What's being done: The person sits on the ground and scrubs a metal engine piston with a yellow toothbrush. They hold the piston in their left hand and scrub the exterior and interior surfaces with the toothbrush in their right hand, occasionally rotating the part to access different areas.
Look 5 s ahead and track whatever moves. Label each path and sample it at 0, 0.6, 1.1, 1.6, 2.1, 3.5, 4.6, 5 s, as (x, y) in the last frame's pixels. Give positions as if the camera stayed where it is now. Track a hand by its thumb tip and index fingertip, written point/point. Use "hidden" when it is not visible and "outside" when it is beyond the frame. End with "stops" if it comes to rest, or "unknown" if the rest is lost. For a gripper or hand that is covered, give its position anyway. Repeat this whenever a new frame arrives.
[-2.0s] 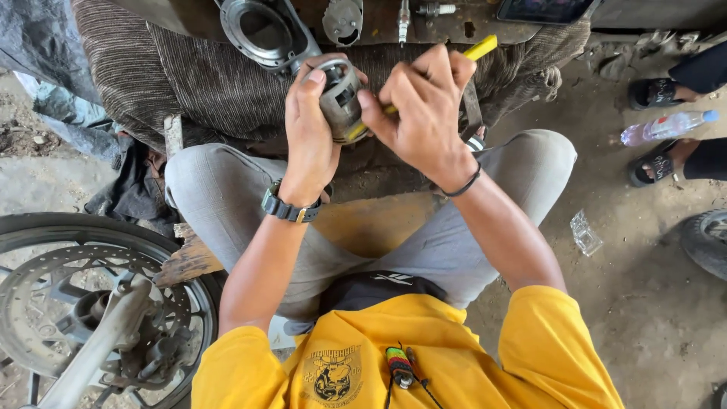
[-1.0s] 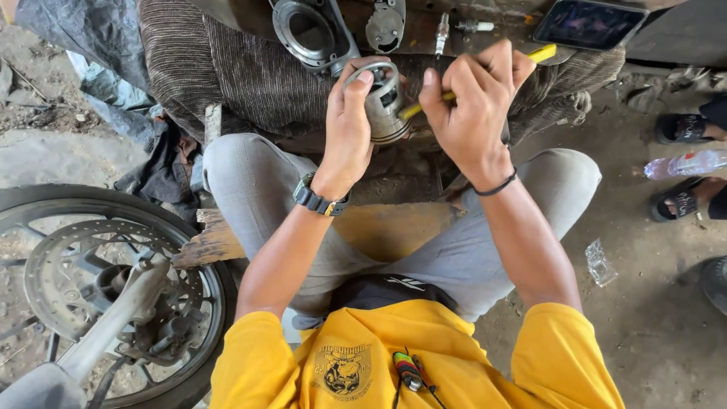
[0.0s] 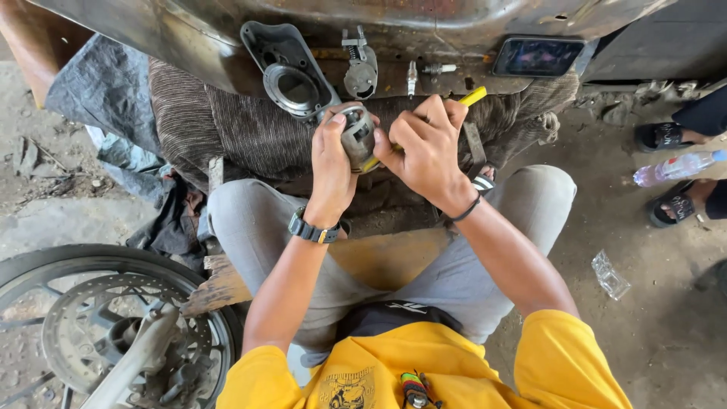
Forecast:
metal engine piston: (358, 137) (355, 136) (352, 134) (346, 130) (336, 128) (333, 132) stops
yellow toothbrush: (421, 130) (419, 128) (416, 130) (415, 119) (403, 145) (386, 164) (381, 166) (392, 151)
left hand: (337, 117)/(357, 111) (334, 111)/(355, 107) (333, 115)/(353, 104) (320, 107)/(343, 97) (302, 106)/(328, 94) (306, 117)/(324, 100) stops
right hand: (374, 125)/(398, 143) (368, 127)/(393, 143) (369, 124)/(392, 149) (381, 123)/(391, 115) (369, 141)/(375, 136) (351, 156)/(361, 153) (347, 159)/(357, 154) (360, 140)/(370, 137)

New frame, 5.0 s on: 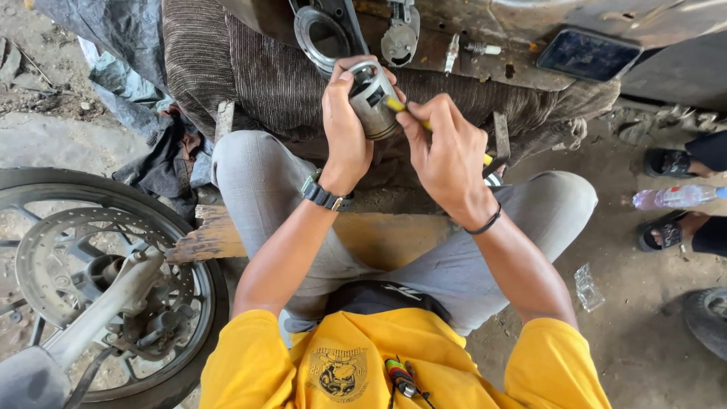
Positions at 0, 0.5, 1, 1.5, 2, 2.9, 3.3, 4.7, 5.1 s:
yellow toothbrush: (438, 132) (434, 136) (432, 135) (435, 137) (437, 140) (431, 145) (441, 125) (464, 97) (449, 111)
left hand: (348, 79)/(371, 64) (351, 77)/(372, 60) (349, 78)/(369, 62) (350, 78)/(372, 62) (348, 80)/(371, 62) (347, 82)/(373, 65) (358, 79)/(387, 69) (357, 69)/(387, 69) (360, 79)/(384, 74)
right hand: (406, 114)/(418, 112) (396, 118)/(412, 118) (397, 117)/(410, 117) (397, 120)/(412, 119) (397, 123)/(412, 122) (394, 128)/(409, 129) (388, 129)/(396, 132) (395, 115)/(420, 107) (380, 131)/(409, 119)

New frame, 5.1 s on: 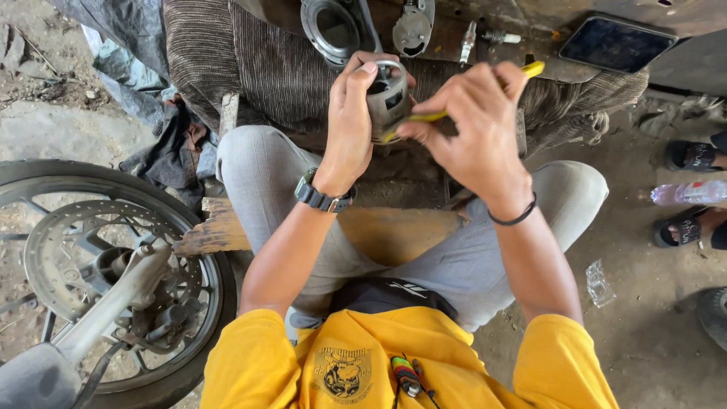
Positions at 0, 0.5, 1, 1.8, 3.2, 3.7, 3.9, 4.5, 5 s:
yellow toothbrush: (462, 105) (475, 86) (477, 89) (464, 104) (471, 101) (461, 109) (475, 99) (472, 101) (478, 95)
right hand: (389, 126)/(420, 112) (398, 115)/(440, 103) (401, 114)/(439, 102) (390, 122)/(422, 112) (397, 116)/(429, 110) (391, 123)/(422, 117) (397, 116)/(433, 108) (397, 114)/(432, 107) (402, 108)/(437, 104)

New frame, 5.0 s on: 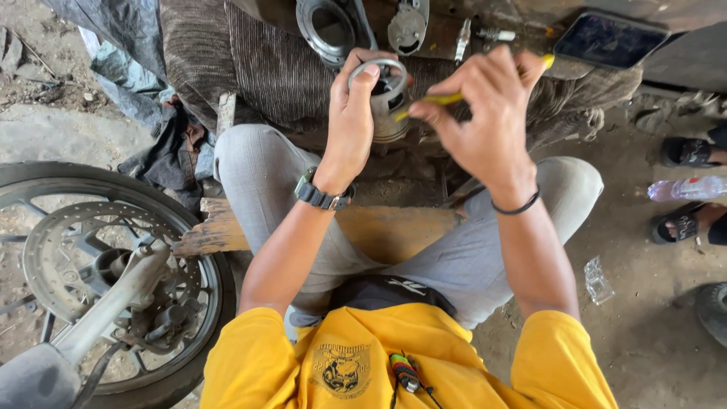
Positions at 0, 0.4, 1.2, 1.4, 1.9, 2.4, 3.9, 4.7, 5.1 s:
yellow toothbrush: (474, 91) (463, 101) (457, 105) (468, 98) (469, 93) (466, 95) (508, 82) (605, 107) (598, 114)
left hand: (373, 70)/(396, 66) (373, 72)/(394, 67) (372, 71)/(398, 68) (369, 72)/(394, 63) (366, 71)/(391, 62) (368, 70)/(390, 60) (366, 70)/(390, 61) (352, 62)/(387, 54) (355, 65)/(386, 55)
right hand: (398, 105)/(434, 101) (391, 117)/(426, 109) (389, 119)/(419, 114) (397, 111)/(428, 103) (400, 107)/(434, 100) (398, 111)/(428, 100) (434, 90)/(464, 85) (611, 95)/(643, 54) (603, 104)/(641, 66)

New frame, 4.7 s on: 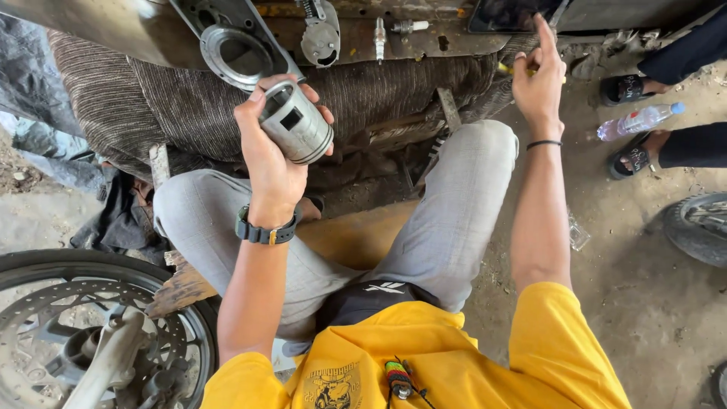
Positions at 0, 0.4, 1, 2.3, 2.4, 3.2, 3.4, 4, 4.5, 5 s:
yellow toothbrush: (523, 72) (518, 80) (516, 78) (503, 78) (503, 75) (510, 79) (519, 72) (521, 69) (505, 72) (502, 72)
right hand: (525, 59)/(541, 15) (521, 69)/(543, 27) (518, 61)/(547, 22) (493, 66)/(502, 19) (491, 66)/(495, 19) (498, 67)/(525, 17) (511, 55)/(549, 10) (514, 50)/(552, 6) (488, 64)/(496, 10) (486, 64)/(488, 11)

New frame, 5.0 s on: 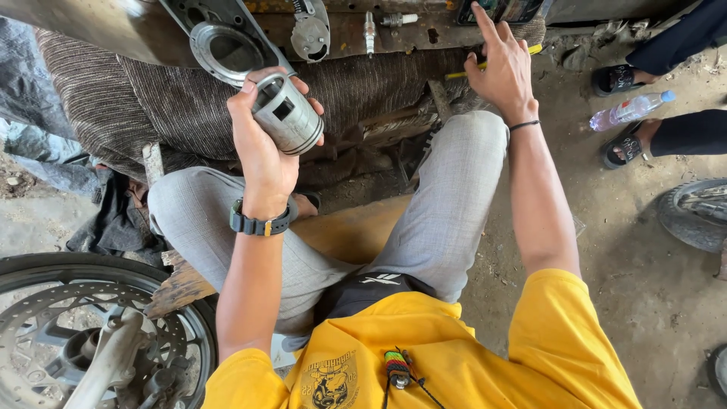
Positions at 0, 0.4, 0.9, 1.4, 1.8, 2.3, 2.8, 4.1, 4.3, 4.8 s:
yellow toothbrush: (493, 64) (493, 67) (509, 69) (527, 39) (525, 34) (528, 34) (525, 32) (531, 24) (530, 23) (527, 33)
right hand: (477, 56)/(478, 2) (477, 60)/(482, 6) (500, 54)/(533, 13) (531, 30)/outside (523, 23)/(534, 15) (524, 22)/(537, 16) (523, 18)/(534, 15) (536, 8)/outside (534, 7)/outside (528, 17)/(543, 1)

